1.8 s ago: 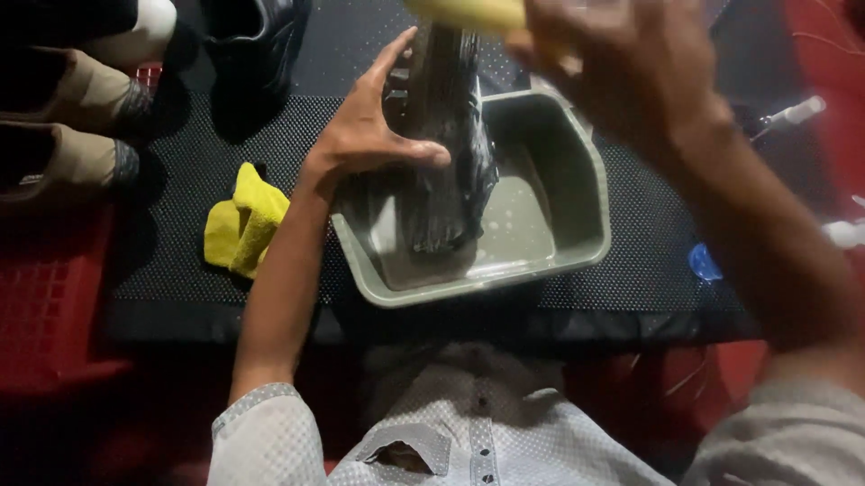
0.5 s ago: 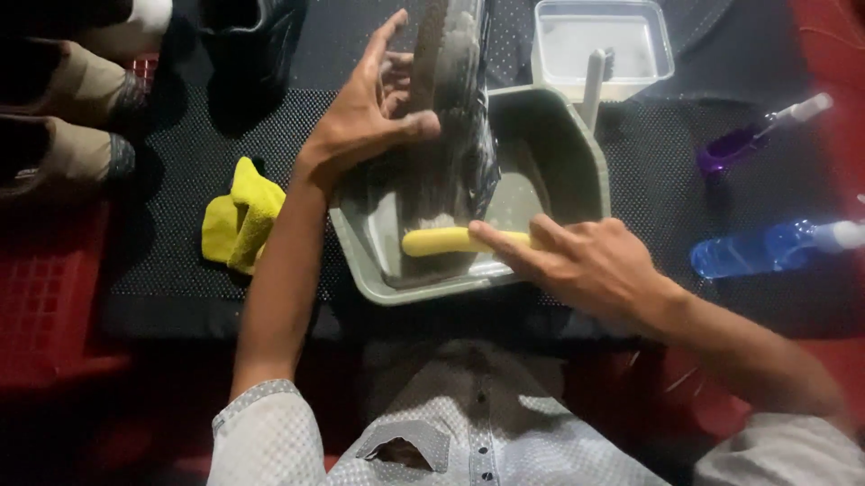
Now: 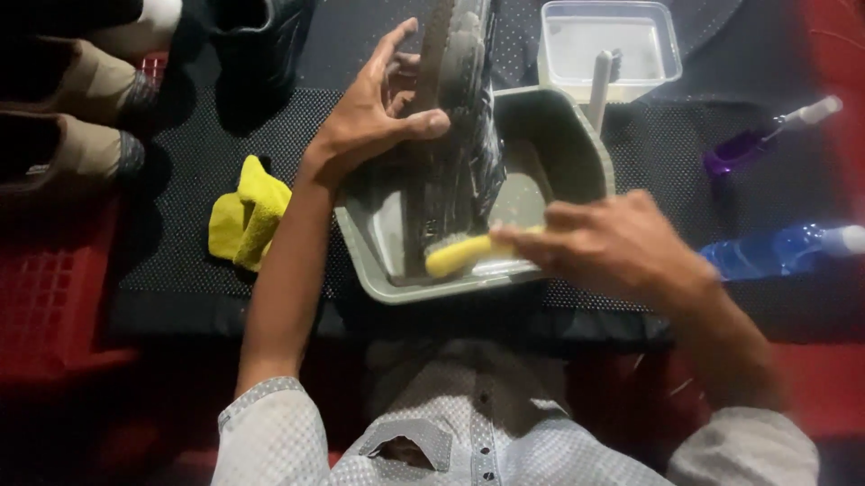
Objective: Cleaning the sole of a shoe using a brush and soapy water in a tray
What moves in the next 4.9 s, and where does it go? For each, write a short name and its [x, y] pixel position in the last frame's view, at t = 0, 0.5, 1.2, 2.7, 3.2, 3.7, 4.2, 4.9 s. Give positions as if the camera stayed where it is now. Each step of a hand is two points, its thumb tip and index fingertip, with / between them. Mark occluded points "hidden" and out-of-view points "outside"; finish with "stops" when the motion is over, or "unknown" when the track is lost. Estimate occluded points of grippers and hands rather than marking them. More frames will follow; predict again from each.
black soapy shoe: [457, 119] [458, 118] [457, 115] [464, 122] [465, 115] [453, 125] [427, 128] [427, 126]
yellow scrub brush: [487, 247] [504, 177] [479, 238] hidden [483, 239] [535, 41] [481, 128] [478, 146]
left hand: [444, 121]/[414, 21] [440, 117]/[426, 29] [407, 83]/[431, 31] [416, 100]/[433, 34] [444, 126]/[431, 30] [418, 114]/[433, 35] [376, 98]/[386, 62] [371, 116]/[364, 117]
right hand: [530, 254]/[492, 217] [544, 191]/[521, 160] [530, 235]/[489, 202] unknown

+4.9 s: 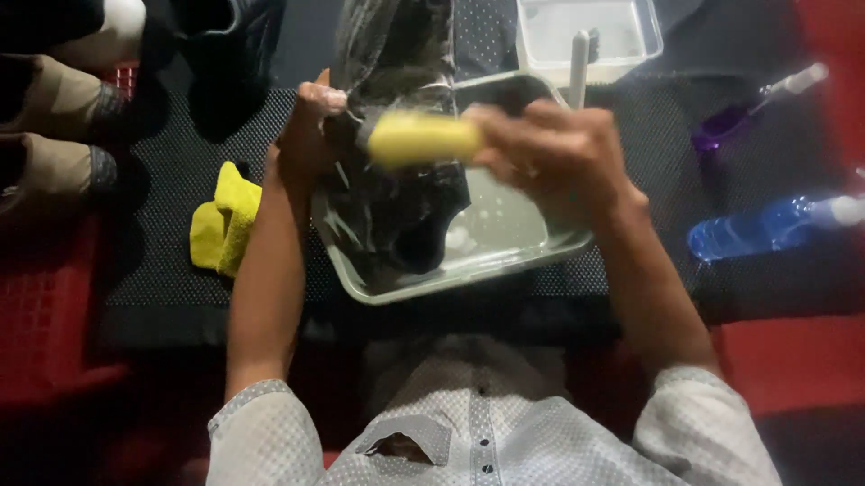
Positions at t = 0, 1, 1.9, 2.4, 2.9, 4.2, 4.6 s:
black soapy shoe: [401, 121] [384, 115] [385, 99] [385, 98] [389, 109] [354, 117] [357, 121]
yellow scrub brush: [449, 139] [449, 163] [430, 216] [396, 139] [481, 24] [428, 26] [413, 18]
left hand: [344, 114]/[336, 116] [332, 67]/[321, 87] [299, 46]/[334, 73] [298, 45]/[372, 31] [309, 59]/[361, 46] [267, 50]/[287, 87] [279, 58]/[283, 94]
right hand: [490, 140]/[487, 106] [478, 185]/[475, 154] [465, 213]/[444, 176] [439, 148]/[435, 115] [474, 68]/[493, 5] [470, 66]/[473, 19] [451, 59]/[453, 5]

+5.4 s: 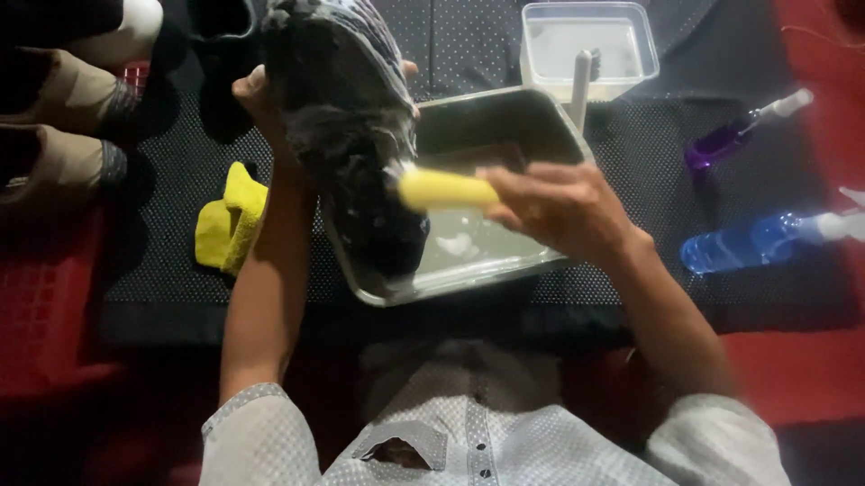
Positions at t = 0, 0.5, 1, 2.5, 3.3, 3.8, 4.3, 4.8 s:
black soapy shoe: [354, 128] [359, 126] [367, 124] [390, 114] [405, 104] [419, 113] [419, 110] [435, 103]
yellow scrub brush: [469, 192] [447, 200] [466, 154] [427, 153] [445, 237] [458, 248] [459, 224] [471, 130]
left hand: [286, 59]/[281, 104] [282, 67]/[283, 98] [278, 60]/[283, 96] [305, 54]/[335, 91] [351, 72]/[347, 64] [386, 103]/[386, 28] [398, 107]/[378, 33] [424, 138]/[396, 29]
right hand: [492, 199]/[487, 173] [479, 194]/[469, 166] [497, 169]/[488, 141] [469, 179]/[467, 134] [485, 250]/[468, 205] [497, 243]/[464, 210] [496, 237]/[466, 198] [509, 147]/[518, 93]

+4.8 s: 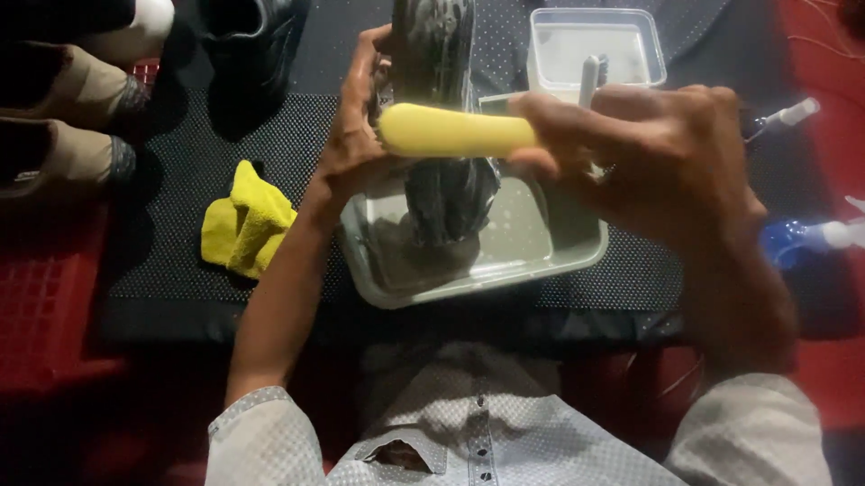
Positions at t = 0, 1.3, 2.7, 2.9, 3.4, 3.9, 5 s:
black soapy shoe: [443, 108] [423, 119] [442, 137] [436, 134] [419, 122] [415, 119] [409, 110]
yellow scrub brush: [480, 135] [472, 130] [543, 145] [541, 132] [492, 120] [475, 130] [482, 163]
left hand: [432, 142]/[407, 34] [430, 141]/[389, 30] [423, 200]/[435, 50] [426, 190]/[415, 55] [443, 135]/[399, 40] [424, 130]/[388, 45] [392, 103]/[402, 49]
right hand: [517, 153]/[528, 99] [495, 201]/[515, 138] [559, 196]/[569, 143] [569, 187]/[582, 132] [522, 171]/[534, 134] [515, 175]/[521, 137] [516, 183]/[497, 169]

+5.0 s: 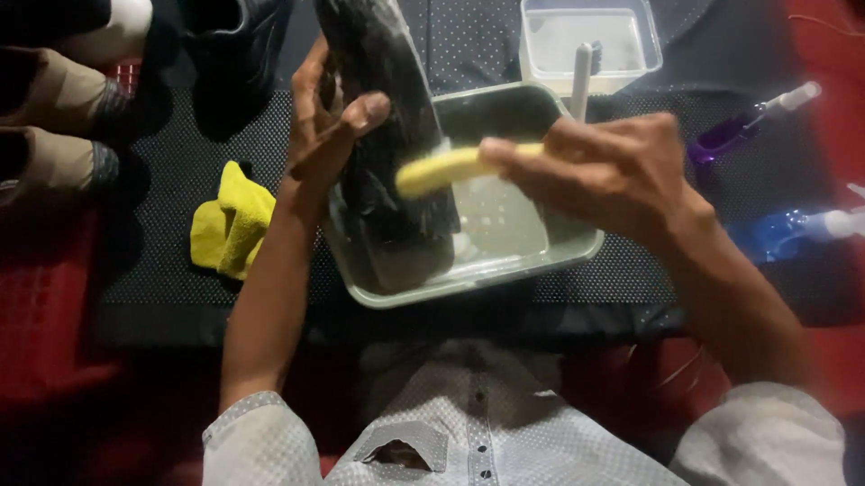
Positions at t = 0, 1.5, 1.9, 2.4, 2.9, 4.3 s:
yellow scrub brush: [470, 162] [461, 221] [468, 212] [457, 154] [444, 34] [485, 180]
left hand: [372, 104]/[383, 46] [395, 95]/[345, 36] [388, 85]/[339, 32] [378, 90]/[345, 36] [389, 95]/[351, 37] [385, 134]/[324, 18]
right hand: [506, 181]/[486, 168] [512, 241]/[474, 210] [511, 217]/[486, 198] [493, 175]/[483, 148] [498, 89]/[499, 36] [506, 218]/[519, 166]

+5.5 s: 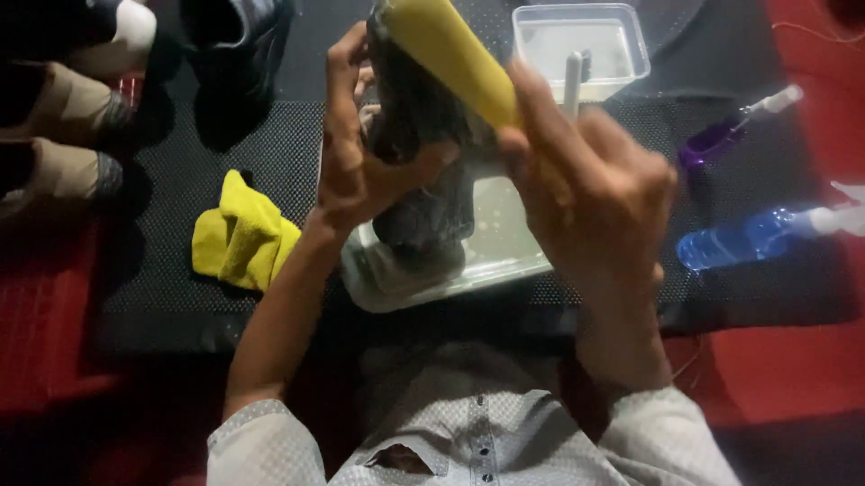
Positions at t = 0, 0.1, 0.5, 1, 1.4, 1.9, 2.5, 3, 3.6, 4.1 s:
black soapy shoe: [420, 124] [426, 123] [423, 124] [409, 119] [411, 122] [398, 120] [391, 122] [398, 119] [393, 112] [400, 121]
yellow scrub brush: [466, 70] [459, 42] [457, 70] [494, 148] [464, 70] [472, 150] [476, 232] [463, 196] [448, 226] [449, 178]
left hand: [449, 148]/[370, 25] [459, 155]/[371, 32] [450, 143]/[360, 30] [423, 125]/[347, 17] [427, 122]/[348, 16] [390, 127]/[358, 26] [382, 116]/[351, 27] [400, 117]/[352, 23] [402, 117]/[328, 20] [413, 133]/[337, 22]
right hand: [510, 142]/[522, 79] [486, 116]/[510, 41] [502, 129]/[516, 63] [518, 186]/[523, 137] [503, 139]/[510, 77] [505, 166]/[501, 139] [514, 226]/[475, 208] [498, 195]/[482, 177] [487, 235]/[455, 199] [476, 203]/[467, 161]

